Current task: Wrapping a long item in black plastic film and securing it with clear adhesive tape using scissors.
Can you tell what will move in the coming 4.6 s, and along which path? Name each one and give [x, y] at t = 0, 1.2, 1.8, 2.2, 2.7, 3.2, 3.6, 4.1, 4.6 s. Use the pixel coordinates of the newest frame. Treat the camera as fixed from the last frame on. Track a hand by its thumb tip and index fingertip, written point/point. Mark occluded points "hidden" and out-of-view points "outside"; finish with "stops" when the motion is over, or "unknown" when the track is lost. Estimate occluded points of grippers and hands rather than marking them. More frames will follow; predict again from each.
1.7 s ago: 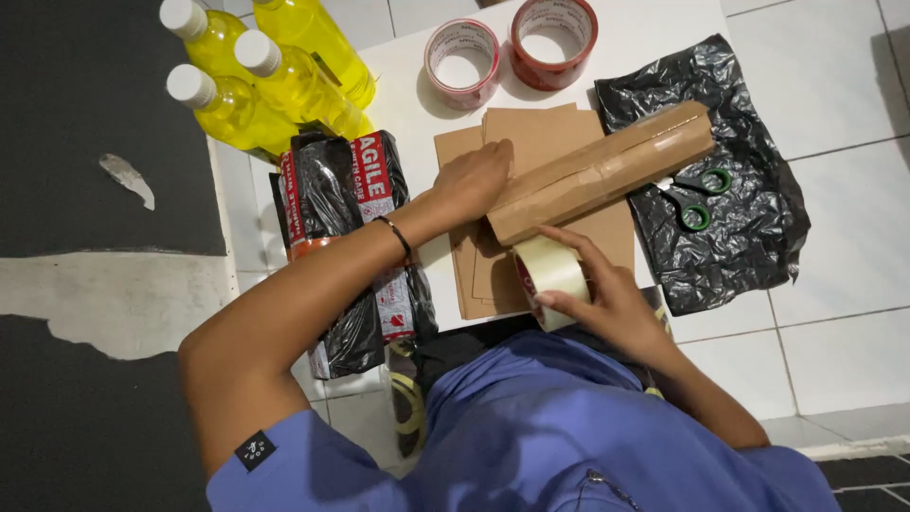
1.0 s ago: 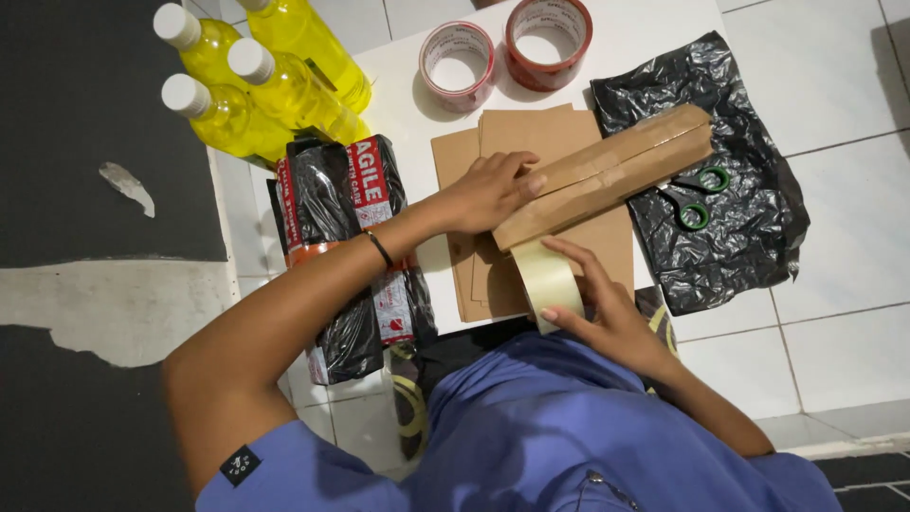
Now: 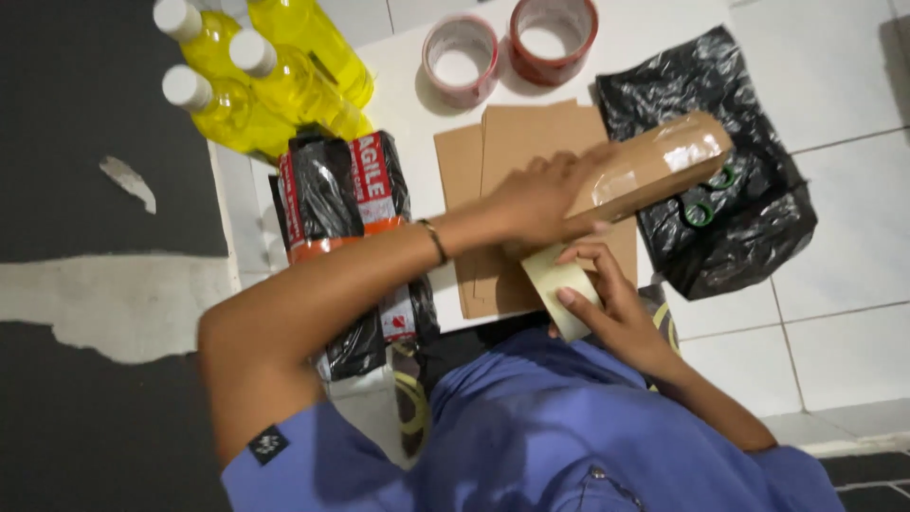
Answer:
long cardboard-wrapped item: [620, 185] [606, 173] [609, 161] [608, 162] [607, 165] [603, 165] stops
clear tape roll: [563, 292] [568, 285] [560, 269] [561, 271] [561, 271] [561, 271] [561, 271] [561, 271] [556, 265]
green-handled scissors: [697, 199] [697, 199] [697, 199] [697, 199] [690, 186] [691, 188] [687, 182] [688, 180] [692, 192]
left hand: [603, 224]/[610, 146] [608, 201]/[623, 141] [576, 181]/[603, 147] [581, 187]/[612, 152] [575, 194]/[605, 155] [580, 203]/[609, 168] [507, 246]/[538, 212] [537, 336]/[537, 260] [548, 295]/[497, 233]
right hand: [562, 296]/[558, 261] [564, 293]/[560, 255] [571, 293]/[573, 253] [606, 291]/[614, 237] [707, 212]/[721, 197] [705, 215]/[715, 182] [712, 206]/[706, 179] [720, 208]/[724, 176] [720, 212]/[741, 173]

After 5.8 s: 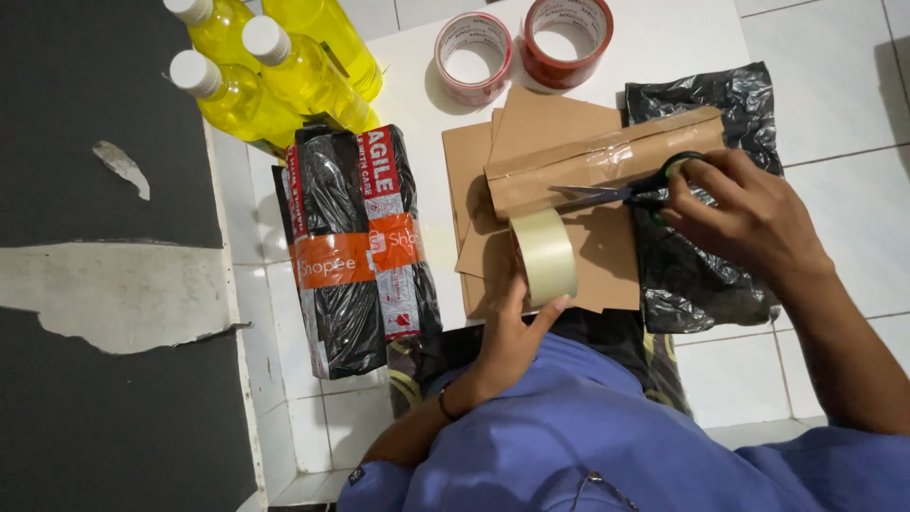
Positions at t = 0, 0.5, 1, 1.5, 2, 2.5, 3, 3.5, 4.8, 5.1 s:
long cardboard-wrapped item: [606, 161] [606, 161] [606, 161] [606, 161] [606, 161] [606, 161] [606, 161] [608, 173] [574, 198] [546, 216]
clear tape roll: [542, 259] [547, 265] [547, 267] [546, 267] [551, 270] [542, 287] [558, 266] [735, 95] [677, 34] [677, 34]
green-handled scissors: [636, 192] [642, 198] [607, 204] [593, 208] [601, 189] [652, 239] [644, 246] [623, 255] stops
left hand: [564, 303]/[550, 273] [567, 307]/[545, 256] [563, 311]/[538, 260] [563, 311]/[543, 265] [562, 316]/[553, 274] [551, 340]/[534, 303] [583, 319]/[564, 297] [543, 215]/[507, 163] [517, 243]/[526, 174] [531, 268]/[513, 198]
right hand: [674, 198]/[683, 189] [681, 202]/[688, 193] [648, 191]/[653, 200] [633, 185]/[636, 204] [636, 198]/[643, 183] [696, 256]/[685, 235] [656, 277]/[638, 227] [727, 159]/[750, 132] [638, 213]/[596, 148] [575, 232]/[560, 178]

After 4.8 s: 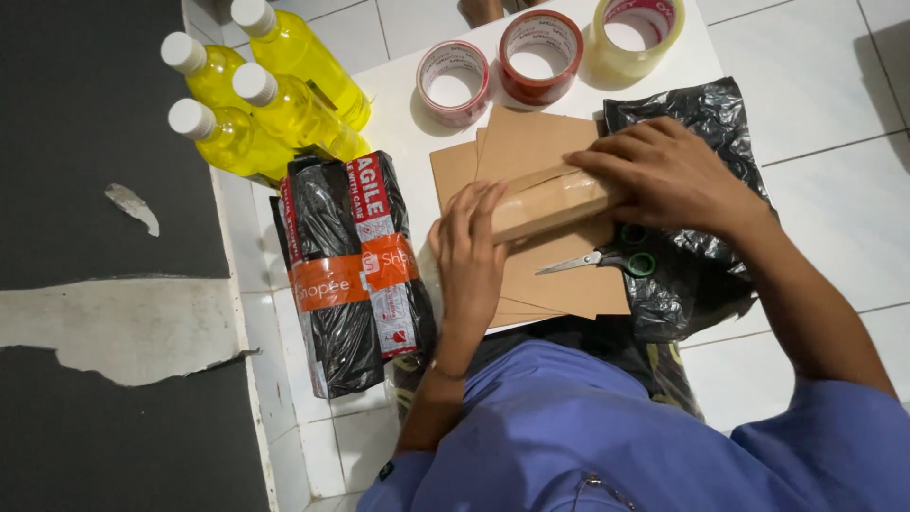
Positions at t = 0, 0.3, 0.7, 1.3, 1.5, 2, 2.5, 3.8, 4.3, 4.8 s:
long cardboard-wrapped item: [552, 203] [524, 223] [548, 205] [543, 208] [544, 206] [548, 203] [550, 205] [541, 217] [502, 235] [502, 235]
green-handled scissors: [606, 257] [606, 257] [606, 257] [606, 257] [606, 257] [606, 257] [606, 257] [606, 257] [612, 259] [642, 265]
black plastic film sheet: [690, 220] [690, 220] [690, 220] [690, 220] [690, 220] [690, 220] [690, 220] [726, 216] [582, 245] [510, 249]
left hand: [502, 250]/[502, 184] [517, 274]/[492, 208] [533, 259]/[502, 196] [526, 257]/[504, 199] [524, 257]/[503, 198] [531, 254]/[510, 195] [538, 256]/[521, 195] [591, 276]/[553, 199] [525, 270]/[519, 235] [466, 286]/[480, 272]
right hand: [619, 212]/[570, 152] [558, 236]/[537, 184] [692, 184]/[739, 112] [627, 186]/[628, 176] [629, 181]/[632, 173] [629, 180]/[632, 171] [627, 185]/[629, 175] [756, 207]/[808, 183] [598, 251]/[586, 230] [651, 290]/[649, 231]

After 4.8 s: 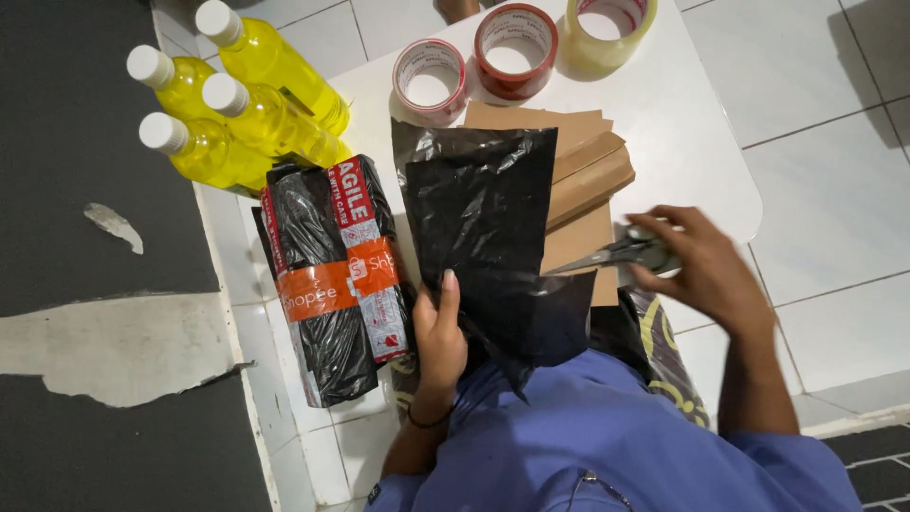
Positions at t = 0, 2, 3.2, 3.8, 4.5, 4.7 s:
long cardboard-wrapped item: [580, 182] hidden [654, 162] [777, 131] [667, 101] [626, 97]
green-handled scissors: [626, 252] [615, 4] stops
black plastic film sheet: [491, 242] [462, 198] [457, 232] [532, 187] [486, 212] [477, 208]
left hand: [451, 281]/[464, 267] [371, 329]/[346, 296] [329, 288]/[361, 237] [391, 246]/[400, 221] [469, 232]/[389, 204] [494, 254]/[419, 211]
right hand: [636, 276]/[631, 217] [618, 175]/[619, 171] [668, 206]/[678, 124] [797, 210]/[809, 151] [732, 199]/[751, 81] [690, 190]/[709, 81]

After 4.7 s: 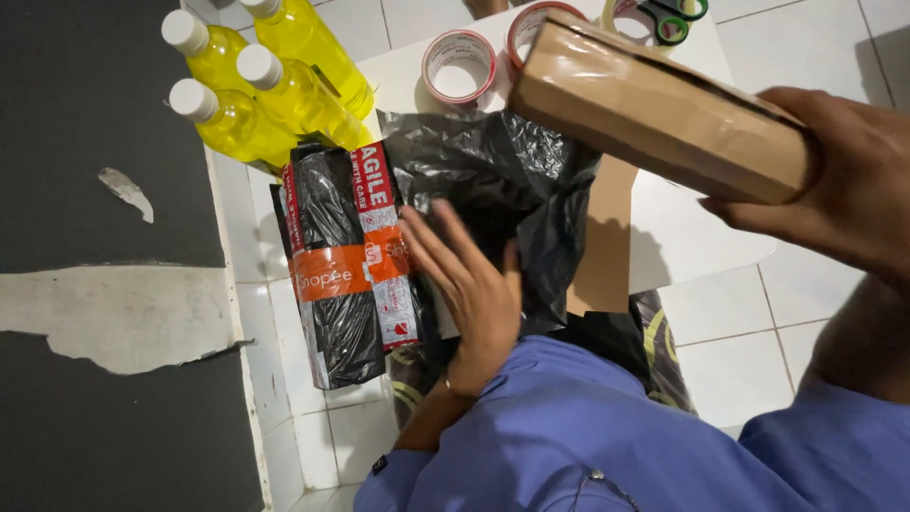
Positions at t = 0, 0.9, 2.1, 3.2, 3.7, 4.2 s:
long cardboard-wrapped item: [665, 111] [544, 229] [556, 230] hidden hidden hidden
black plastic film sheet: [505, 210] [549, 199] [555, 194] [548, 190] [546, 180] [531, 192]
left hand: [516, 258]/[447, 209] [587, 335]/[619, 286] [519, 259]/[526, 259] [520, 203]/[509, 208] [525, 236]/[495, 220] [437, 237]/[421, 238]
right hand: [723, 210]/[755, 102] [598, 258]/[587, 197] [568, 329]/[575, 246] [686, 142]/[699, 143] [548, 197]/[560, 175] [551, 185]/[567, 187]

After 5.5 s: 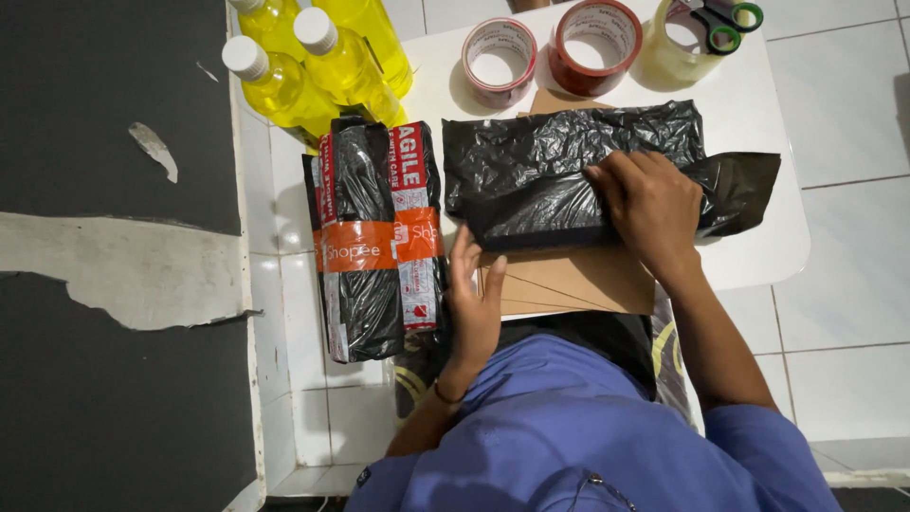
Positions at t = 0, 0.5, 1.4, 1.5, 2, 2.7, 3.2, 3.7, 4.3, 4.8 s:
left hand: [505, 262]/[462, 226] [491, 237]/[470, 205] [496, 229]/[451, 185] [499, 229]/[444, 187] [502, 222]/[483, 187] [599, 260]/[597, 188] [599, 263]/[596, 195] [586, 267]/[598, 202] [583, 267]/[600, 204] [582, 246]/[597, 198]
right hand: [593, 169]/[608, 181] [597, 170]/[614, 181] [596, 170]/[611, 183] [597, 171]/[612, 183] [597, 171]/[613, 181] [670, 171]/[663, 154] [711, 242]/[718, 211] [697, 221]/[690, 229] [748, 204]/[732, 186] [680, 140]/[690, 108]

